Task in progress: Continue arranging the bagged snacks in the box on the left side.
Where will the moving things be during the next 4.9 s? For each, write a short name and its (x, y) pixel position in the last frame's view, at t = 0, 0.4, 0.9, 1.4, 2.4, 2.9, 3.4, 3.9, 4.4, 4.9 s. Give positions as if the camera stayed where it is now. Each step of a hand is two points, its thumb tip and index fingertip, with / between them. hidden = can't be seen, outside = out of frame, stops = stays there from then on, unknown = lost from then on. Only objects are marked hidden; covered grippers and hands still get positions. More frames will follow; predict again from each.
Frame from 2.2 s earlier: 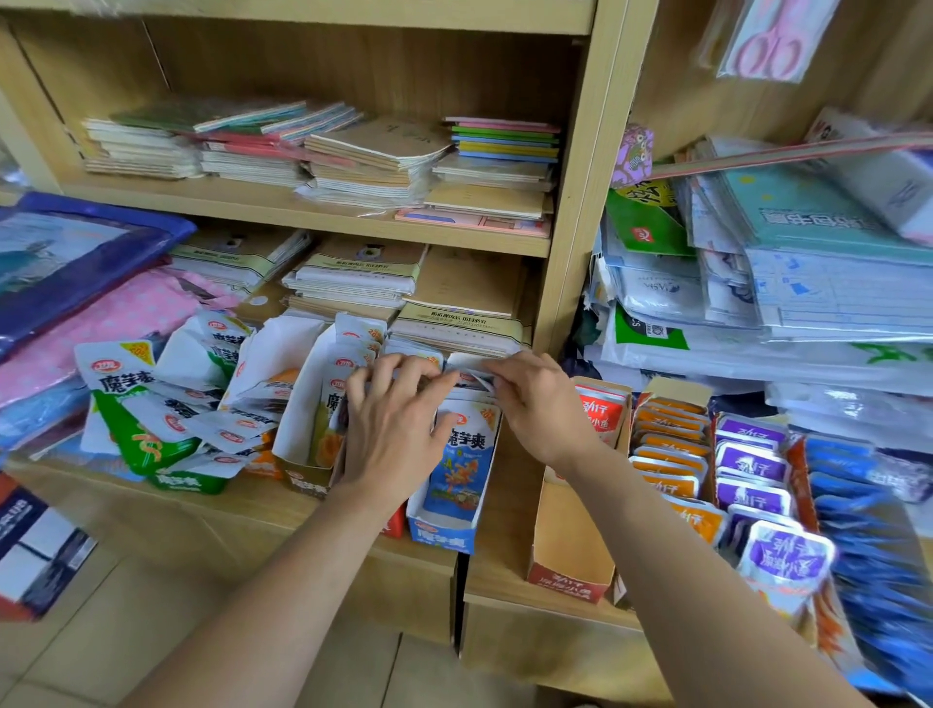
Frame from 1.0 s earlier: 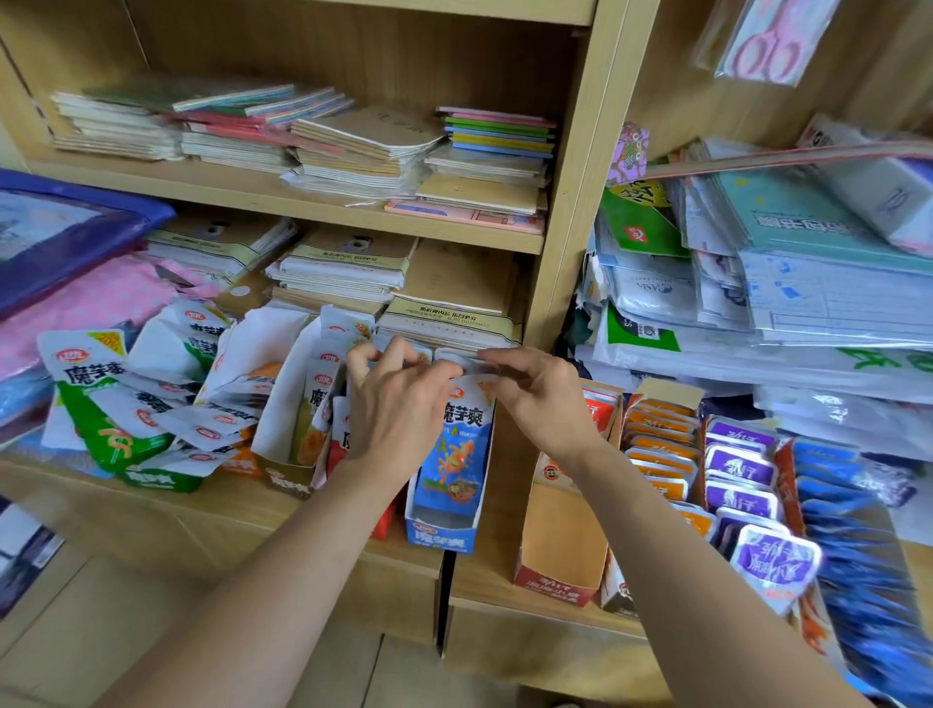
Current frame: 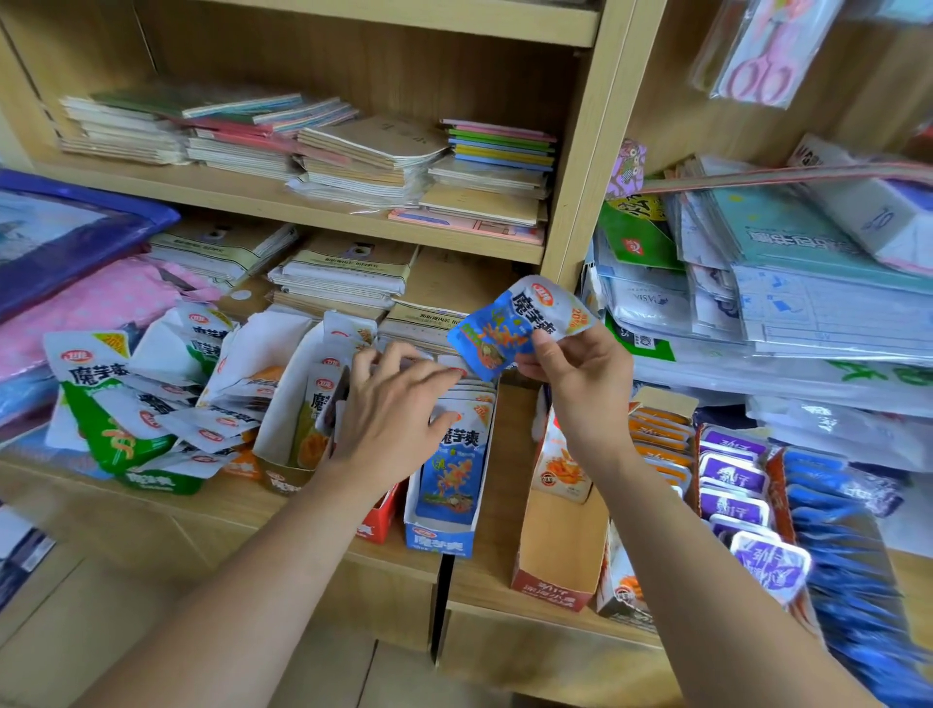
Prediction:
blue snack packet: (518, 324) (485, 366) (469, 379) (461, 373) hidden hidden hidden hidden hidden hidden
blue snack packet: hidden hidden hidden (467, 392) (481, 366) (494, 352) (478, 380) (465, 389) (464, 384) (465, 381)
left hand: (456, 414)/(456, 375) (453, 423)/(449, 422) (451, 411)/(449, 405) (449, 402)/(444, 406) (438, 370)/(431, 343) (448, 416)/(450, 412) (439, 415)/(443, 416) (435, 410)/(442, 401) (434, 401)/(443, 370) (440, 400)/(446, 355)
right hand: (541, 336)/(541, 329) (512, 360)/(506, 359) (485, 374)/(502, 395) (499, 373)/(485, 363) (510, 355)/(512, 365) (534, 343)/(531, 354) (506, 368)/(507, 376) (490, 375)/(494, 359) (494, 387)/(480, 376) (468, 411)/(483, 356)

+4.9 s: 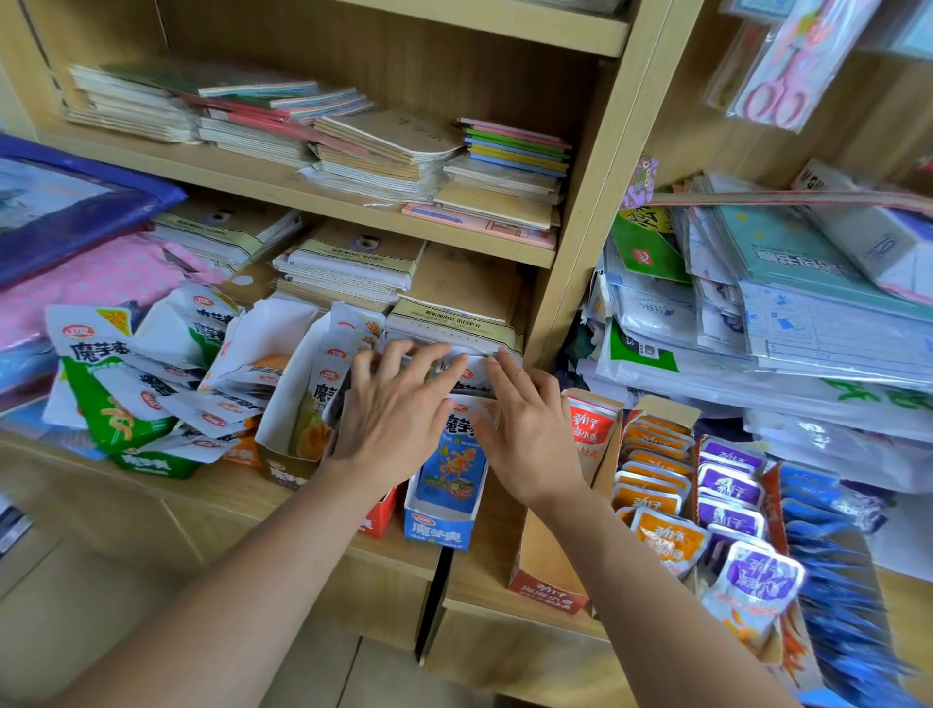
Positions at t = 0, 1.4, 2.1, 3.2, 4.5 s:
left hand: (447, 397)/(454, 353) (317, 401)/(326, 358) (364, 441)/(375, 381) (357, 430)/(354, 431) (377, 422)/(377, 414)
right hand: (474, 410)/(491, 356) (394, 436)/(389, 381) (401, 435)/(400, 383) (411, 399)/(411, 402) (423, 400)/(420, 390)

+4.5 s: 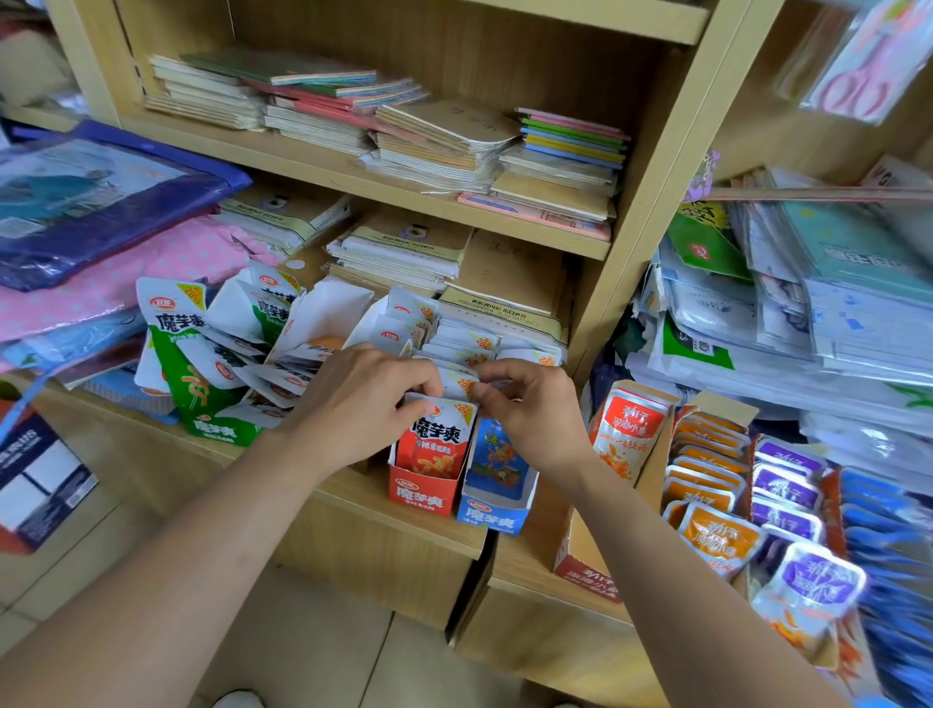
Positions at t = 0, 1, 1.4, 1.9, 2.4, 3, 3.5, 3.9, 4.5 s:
olive-brown snack packet: hidden hidden (377, 366) (362, 359) (362, 333) (365, 372) (372, 386) (370, 379) (389, 351)
left hand: (436, 402)/(437, 394) (431, 396)/(443, 342) (382, 386)/(374, 342) (335, 343)/(338, 333) (318, 319)/(308, 270) (363, 388)/(368, 341) (367, 433)/(361, 337) (369, 430)/(364, 335) (371, 388)/(370, 384)
right hand: (478, 384)/(476, 374) (493, 377)/(477, 334) (428, 410)/(423, 364) (425, 380)/(422, 336) (392, 294)/(396, 302) (397, 347)/(402, 314) (398, 357)/(408, 318) (398, 341)/(413, 336) (416, 317)/(410, 302)

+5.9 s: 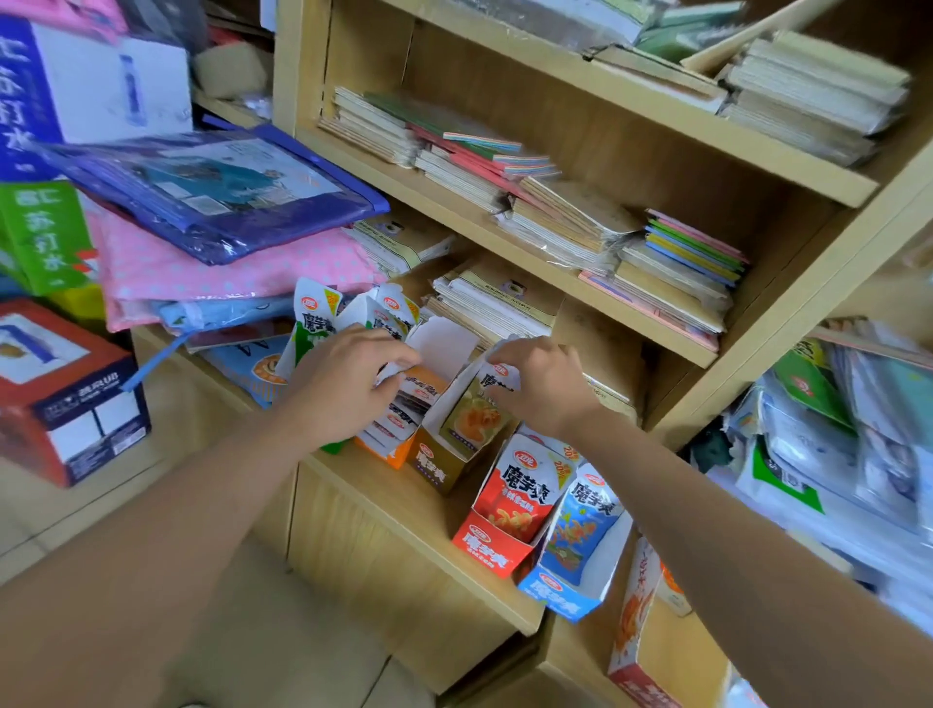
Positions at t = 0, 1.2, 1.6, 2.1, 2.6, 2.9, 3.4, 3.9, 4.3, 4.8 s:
olive-brown snack packet: (483, 406) (510, 373) stops
orange snack display box: (413, 401) (413, 401) (413, 401) (397, 431) (392, 431) (386, 437) stops
orange snack packet: (418, 388) (437, 351) (428, 369) (428, 372) (429, 372) (426, 375) (430, 373) (424, 380) stops
orange snack packet: hidden hidden hidden hidden hidden (386, 416) (389, 412) (378, 399) (398, 385) (412, 384)
left hand: (397, 375)/(419, 358) (370, 426)/(371, 425) (365, 397)/(368, 392) (364, 423)/(360, 388) (395, 412)/(387, 407) (372, 390)/(363, 375) (381, 421)/(371, 398) (351, 390)/(349, 374) (379, 388)/(394, 361) (403, 372)/(378, 366)
right hand: (488, 384)/(486, 357) (471, 329)/(464, 334) (448, 353)/(456, 366) (441, 346)/(447, 369) (465, 353)/(458, 365) (453, 362)/(450, 366) (454, 365)/(451, 370) (453, 369)/(449, 370) (445, 372)/(439, 373) (403, 397)/(421, 377)

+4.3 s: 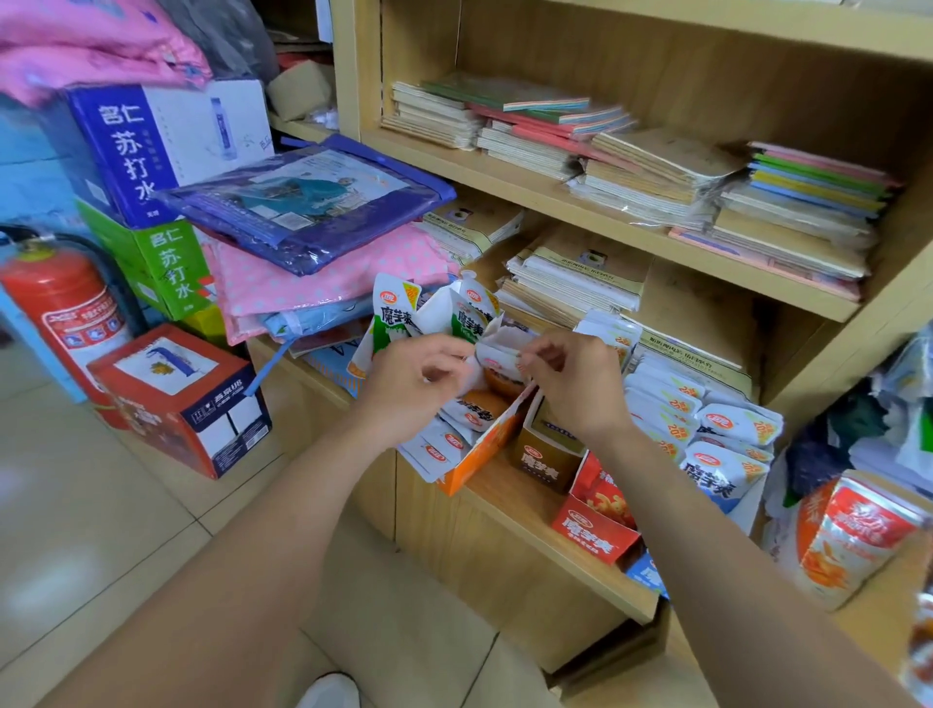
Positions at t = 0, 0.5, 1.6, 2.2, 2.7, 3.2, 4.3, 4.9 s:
orange snack display box: (471, 426) (471, 426) (471, 426) (484, 440) (463, 487) (462, 491) (448, 483) (447, 484)
orange snack packet: (504, 362) (508, 361) (525, 343) hidden hidden hidden hidden hidden
orange snack packet: (484, 372) (498, 370) (504, 371) (497, 384) (485, 424) (477, 451) (468, 468) (462, 472)
left hand: (466, 377)/(477, 348) (487, 359)/(462, 355) (506, 347)/(499, 338) (454, 478)/(468, 483) (450, 522)/(457, 479) (433, 518)/(444, 479) (466, 586)/(430, 499) (473, 576)/(424, 480)
right hand: (530, 354)/(524, 356) (490, 383)/(506, 362) (516, 354)/(517, 325) (506, 371)/(511, 310) (496, 411)/(504, 377) (499, 448)/(502, 411) (503, 462)/(511, 429) (502, 466)/(502, 439)

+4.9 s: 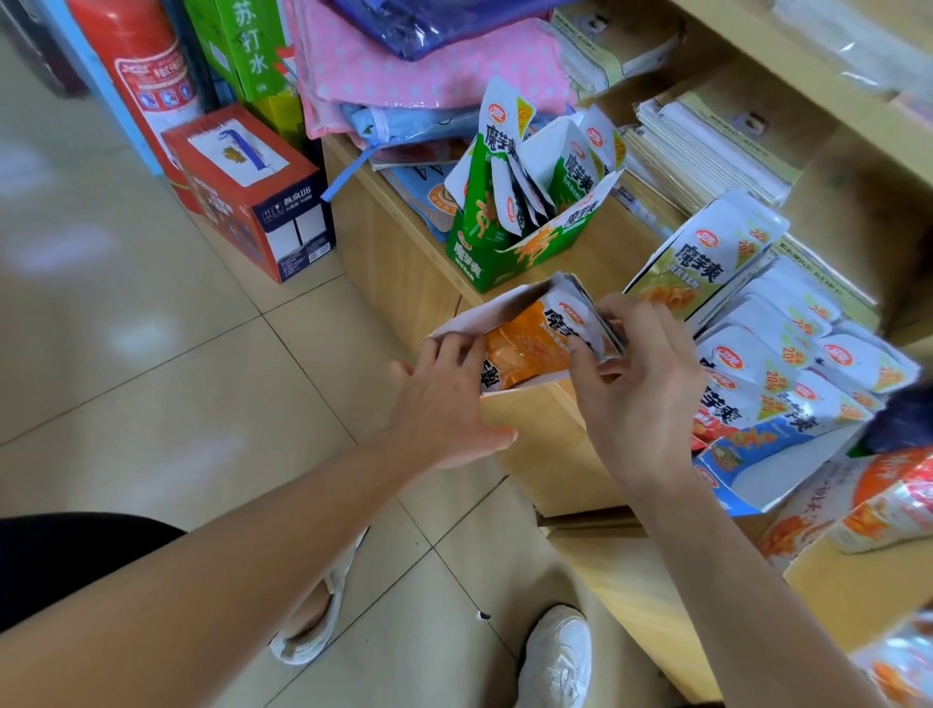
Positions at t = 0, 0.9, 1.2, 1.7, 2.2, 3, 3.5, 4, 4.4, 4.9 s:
orange snack display box: (518, 342) (522, 337) (530, 335) (543, 296) (546, 298) (536, 310) (536, 310) (549, 295) (573, 269) (590, 264)
orange snack packet: (544, 333) (552, 323) (565, 313) (571, 248) (553, 264) (552, 233) hidden hidden hidden hidden
orange snack packet: (493, 368) (493, 368) (493, 368) (517, 321) (524, 314) (529, 286) (532, 276) (550, 258) (578, 229) (601, 221)
left hand: (516, 429)/(489, 332) (494, 407)/(468, 369) (497, 410)/(500, 333) (549, 344)/(517, 325) (511, 310)/(535, 291) (525, 241)/(513, 239) (532, 234)/(518, 214) (562, 336)/(525, 218) (552, 317)/(561, 241) (550, 322)/(579, 248)
right hand: (584, 338)/(594, 311) (589, 329)/(605, 309) (597, 316)/(612, 296) (619, 236)/(626, 190) (571, 243)/(567, 234) (565, 243)/(573, 281) (569, 254)/(565, 243) (587, 233)/(591, 251) (615, 208)/(622, 189) (646, 202)/(661, 168)

